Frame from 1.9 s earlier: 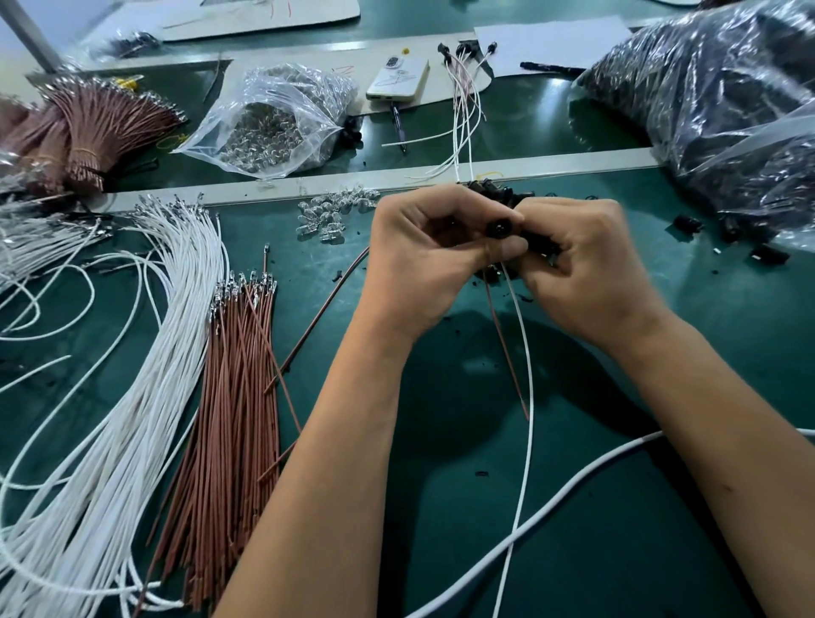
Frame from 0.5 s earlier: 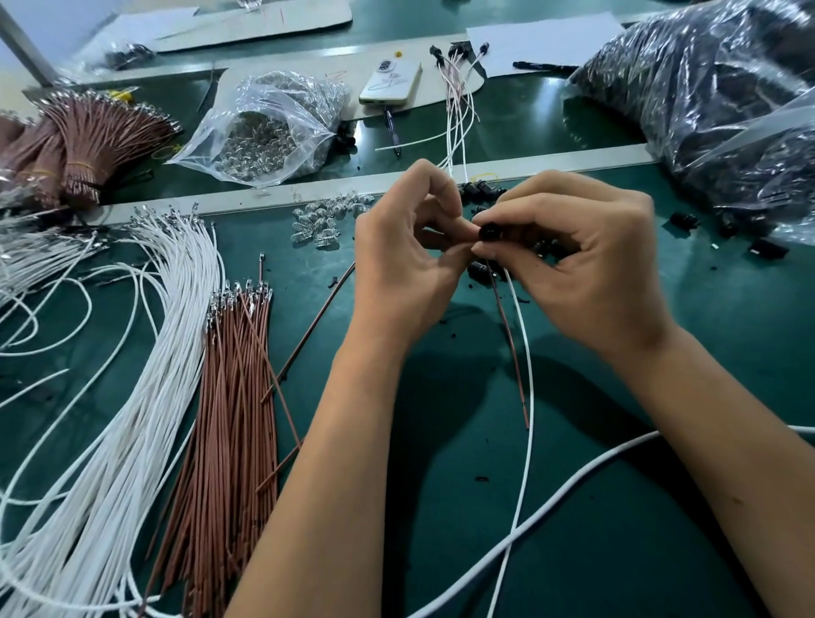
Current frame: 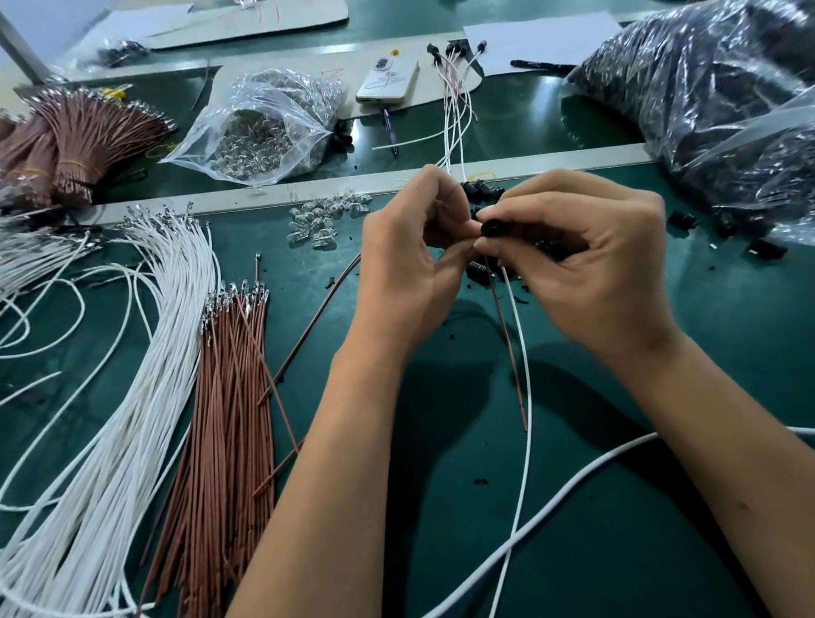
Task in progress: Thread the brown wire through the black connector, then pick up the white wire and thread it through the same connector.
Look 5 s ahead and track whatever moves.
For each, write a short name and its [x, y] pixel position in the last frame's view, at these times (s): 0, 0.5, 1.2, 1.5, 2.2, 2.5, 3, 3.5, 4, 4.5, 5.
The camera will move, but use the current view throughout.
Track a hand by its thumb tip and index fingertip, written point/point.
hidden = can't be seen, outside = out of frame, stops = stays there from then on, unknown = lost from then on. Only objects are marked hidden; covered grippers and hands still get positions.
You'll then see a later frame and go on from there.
black connector: [494, 228] [506, 206] [524, 196] [513, 208] [347, 186] [289, 191] [417, 206] [474, 225] [471, 226] [473, 237] [475, 249]
white wire: [528, 408] [529, 408] [542, 411] [533, 415] [461, 400] [453, 384] [478, 415] [490, 420] [494, 420] [473, 430] [473, 440]
brown wire: [507, 338] [506, 344] [487, 355] [477, 358] [401, 359] [373, 359] [393, 343] [417, 324] [407, 338] [385, 368] [381, 373]
small clear cap: hidden hidden hidden hidden hidden hidden hidden [498, 202] [484, 215] [478, 227] [480, 240]
left hand: [470, 249]/[454, 227] [489, 247]/[477, 250] [513, 243]/[503, 259] [505, 254]/[495, 269] [357, 198]/[338, 200] [299, 202]/[284, 206] [418, 222]/[411, 204] [473, 249]/[475, 220] [470, 247]/[471, 219] [466, 259]/[463, 236] [470, 270]/[464, 249]
right hand: [482, 231]/[491, 212] [488, 220]/[499, 205] [514, 210]/[515, 217] [509, 215]/[507, 223] [378, 165]/[381, 203] [327, 227]/[328, 230] [445, 189]/[432, 195] [510, 196]/[514, 194] [502, 207]/[497, 207] [492, 229]/[487, 226] [484, 247]/[484, 247]

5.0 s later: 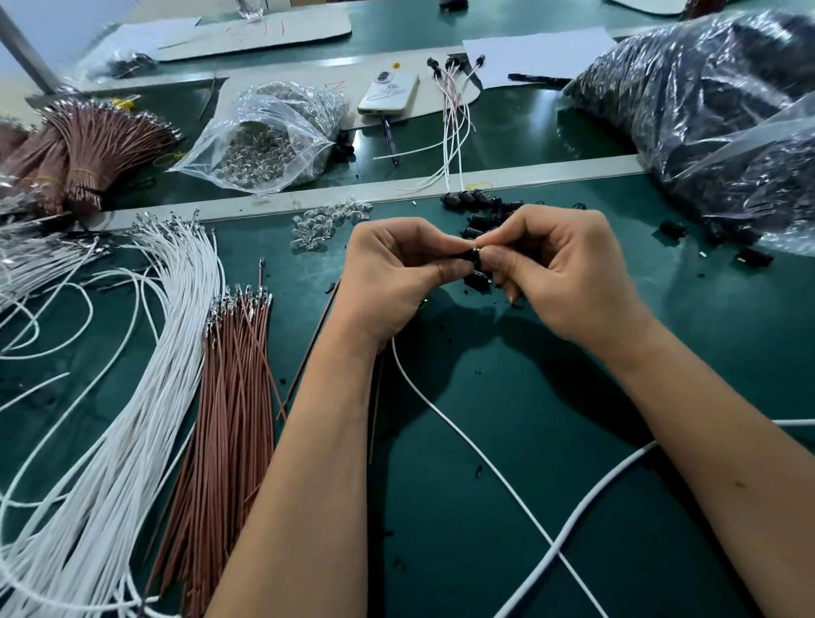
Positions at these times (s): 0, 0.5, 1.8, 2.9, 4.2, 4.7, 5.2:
black connector: [471, 256] [472, 248] [483, 237] [478, 225] [490, 240] [493, 239] [501, 237]
brown wire: [379, 376] [384, 372] [400, 365] [413, 376] hidden hidden hidden
small clear cap: [476, 247] [479, 235] [494, 229] [485, 218] [501, 232] stops
left hand: [467, 276]/[461, 256] [471, 270]/[461, 245] [479, 258]/[471, 248] [466, 234]/[472, 235] [484, 253]/[487, 241] [488, 255]/[481, 249] [492, 254]/[489, 253]
right hand: [480, 254]/[480, 254] [485, 239]/[484, 244] [503, 223]/[494, 245] [493, 223]/[482, 213] [509, 211]/[521, 242] [509, 218]/[506, 237] [513, 220]/[520, 237]

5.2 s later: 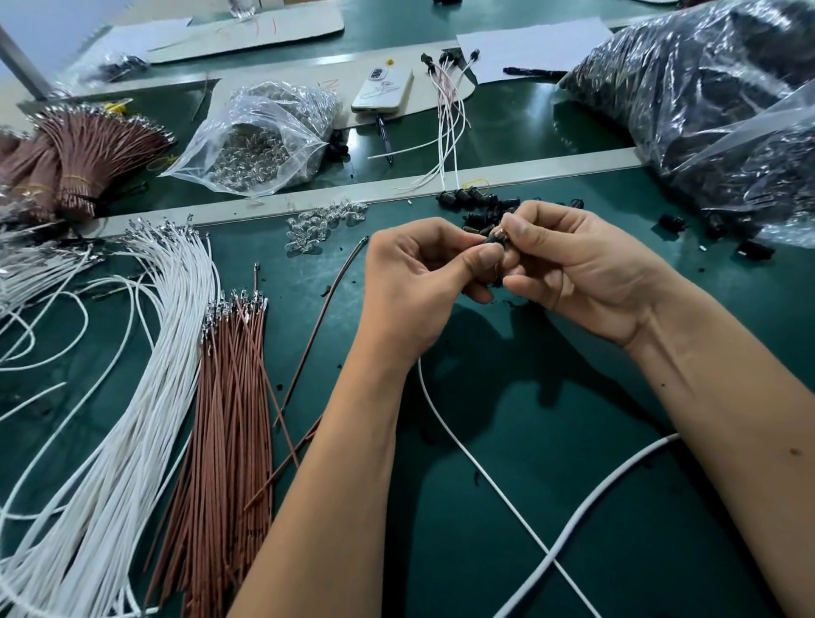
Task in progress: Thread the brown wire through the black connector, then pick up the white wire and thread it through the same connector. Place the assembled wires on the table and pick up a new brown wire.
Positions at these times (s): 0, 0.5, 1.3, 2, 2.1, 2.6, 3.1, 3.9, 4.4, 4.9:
black connector: [498, 237] [494, 234] [483, 240] [476, 239] [481, 238] [491, 233] [495, 240] [504, 233] [491, 246] [445, 76]
white wire: [463, 450] [466, 449] [457, 441] [465, 439] [466, 439] [470, 429] [467, 430] [466, 435] [460, 434] [494, 376]
left hand: [489, 254]/[486, 254] [499, 250]/[487, 247] [484, 256]/[476, 245] [483, 260]/[472, 240] [488, 264]/[476, 236] [468, 255]/[472, 258] [476, 261]/[473, 268] [494, 257]/[482, 261] [490, 261]/[473, 265] [461, 82]/[444, 101]
right hand: [509, 220]/[516, 237] [516, 205]/[496, 221] [492, 242]/[506, 239] [497, 230]/[494, 241] [501, 228]/[498, 240] [505, 220]/[496, 226] [497, 229]/[496, 234] [517, 205]/[482, 225] [506, 215]/[479, 230] [437, 204]/[441, 226]

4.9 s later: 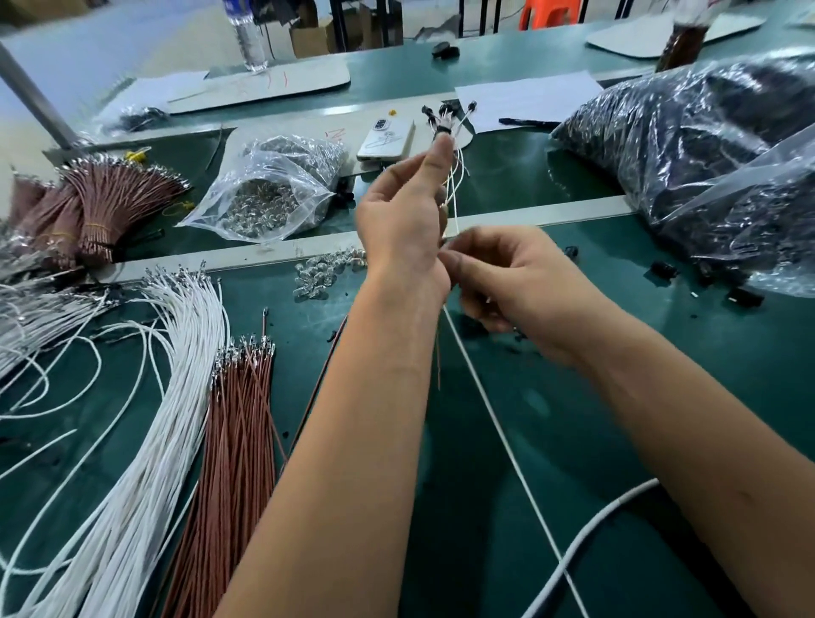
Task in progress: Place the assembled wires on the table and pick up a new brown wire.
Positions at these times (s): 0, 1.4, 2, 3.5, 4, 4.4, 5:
black connector: [443, 131] [451, 109] stops
white wire: [494, 420] [490, 202] [479, 192] stops
brown wire: [438, 344] [441, 137] hidden hidden hidden hidden hidden
brown wire: [323, 370] [323, 370] hidden [562, 229] [591, 213] [593, 213] [601, 221]
black connector: hidden hidden hidden [425, 286] [449, 291] [461, 292] [459, 275]
left hand: [458, 148]/[443, 164] [453, 230]/[454, 226] [266, 316]/[275, 306] [427, 279]/[426, 268] [457, 309]/[449, 292] [466, 309]/[455, 281] [464, 290]/[446, 277]
right hand: [437, 256]/[441, 276] [447, 171]/[441, 178] [323, 340]/[325, 343] [497, 258]/[506, 248] [501, 249]/[514, 248] [496, 252]/[509, 249] [509, 241]/[523, 243]

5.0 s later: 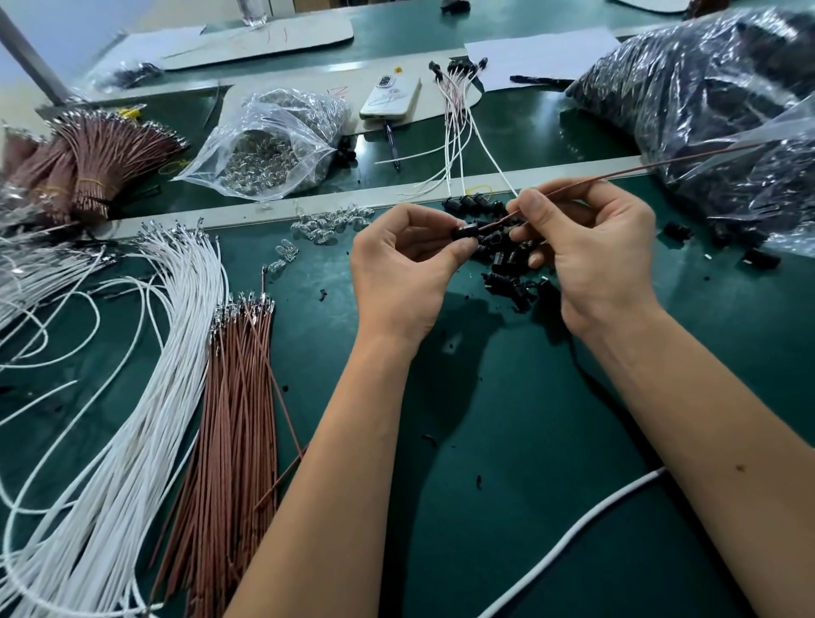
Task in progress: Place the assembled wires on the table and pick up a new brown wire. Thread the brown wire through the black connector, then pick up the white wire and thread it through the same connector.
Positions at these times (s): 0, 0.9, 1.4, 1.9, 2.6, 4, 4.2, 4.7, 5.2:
brown wire: [618, 172] [623, 179] [618, 174] [590, 187] [574, 198] [553, 199] [553, 197] [433, 142] [265, 337]
black connector: [465, 233] [478, 231] [477, 238] [480, 228] [478, 224] [491, 245] [506, 240] [459, 203] [199, 193]
left hand: [470, 249]/[451, 235] [480, 246]/[464, 238] [483, 254]/[473, 238] [471, 232]/[464, 221] [484, 240]/[471, 230] [499, 269]/[488, 243] [498, 256]/[495, 247] [471, 217]/[464, 194] [218, 194]/[206, 193]
right hand: [519, 196]/[534, 198] [520, 195]/[537, 200] [520, 193]/[536, 198] [507, 207]/[510, 212] [494, 219]/[495, 221] [508, 204]/[516, 220] [506, 210]/[515, 223] [446, 263]/[447, 277] [313, 300]/[343, 322]

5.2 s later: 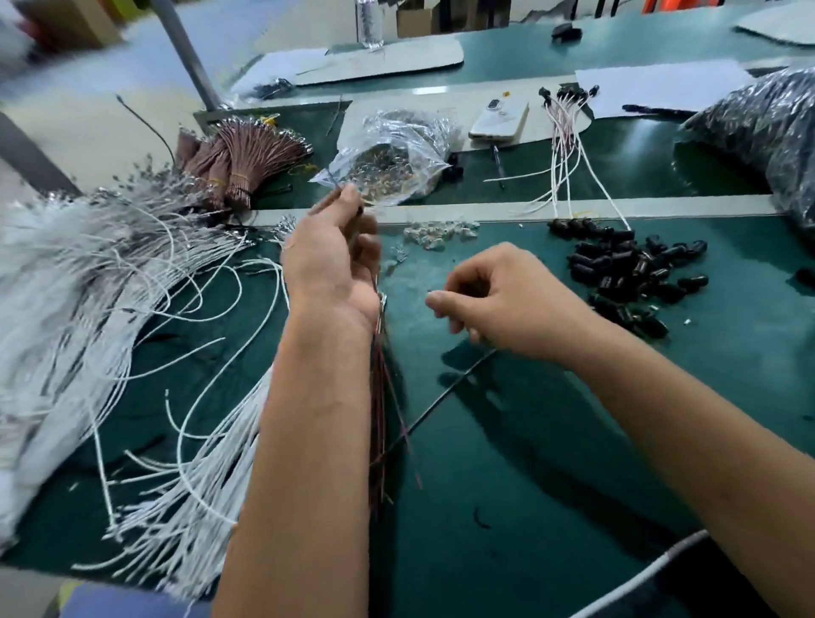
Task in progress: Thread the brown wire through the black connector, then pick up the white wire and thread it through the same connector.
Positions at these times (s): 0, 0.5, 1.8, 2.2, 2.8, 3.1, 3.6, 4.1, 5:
brown wire: [379, 325] [271, 369] [523, 350] [505, 338] [520, 330] [525, 323] [527, 316] [508, 342] [597, 246]
black connector: [349, 195] [212, 241] [565, 244] [564, 259] [559, 254] [556, 246] [563, 252] [564, 258] [577, 264]
white wire: hidden [287, 269] [565, 276] [623, 165] [648, 149] [697, 132] [689, 174] [704, 174] [676, 207]
left hand: [363, 197]/[355, 196] [228, 248]/[216, 250] [562, 250]/[550, 241] [575, 278]/[570, 258] [568, 280]/[569, 247] [562, 270]/[560, 244] [568, 277]/[573, 246] [571, 283]/[575, 252] [575, 270]/[567, 264]
right hand: [427, 298]/[449, 322] [293, 313]/[305, 307] [553, 284]/[556, 301] [626, 239]/[617, 222] [638, 220]/[642, 204] [630, 227]/[631, 217] [622, 222]/[619, 219] [596, 232]/[602, 232] [587, 263]/[589, 267]

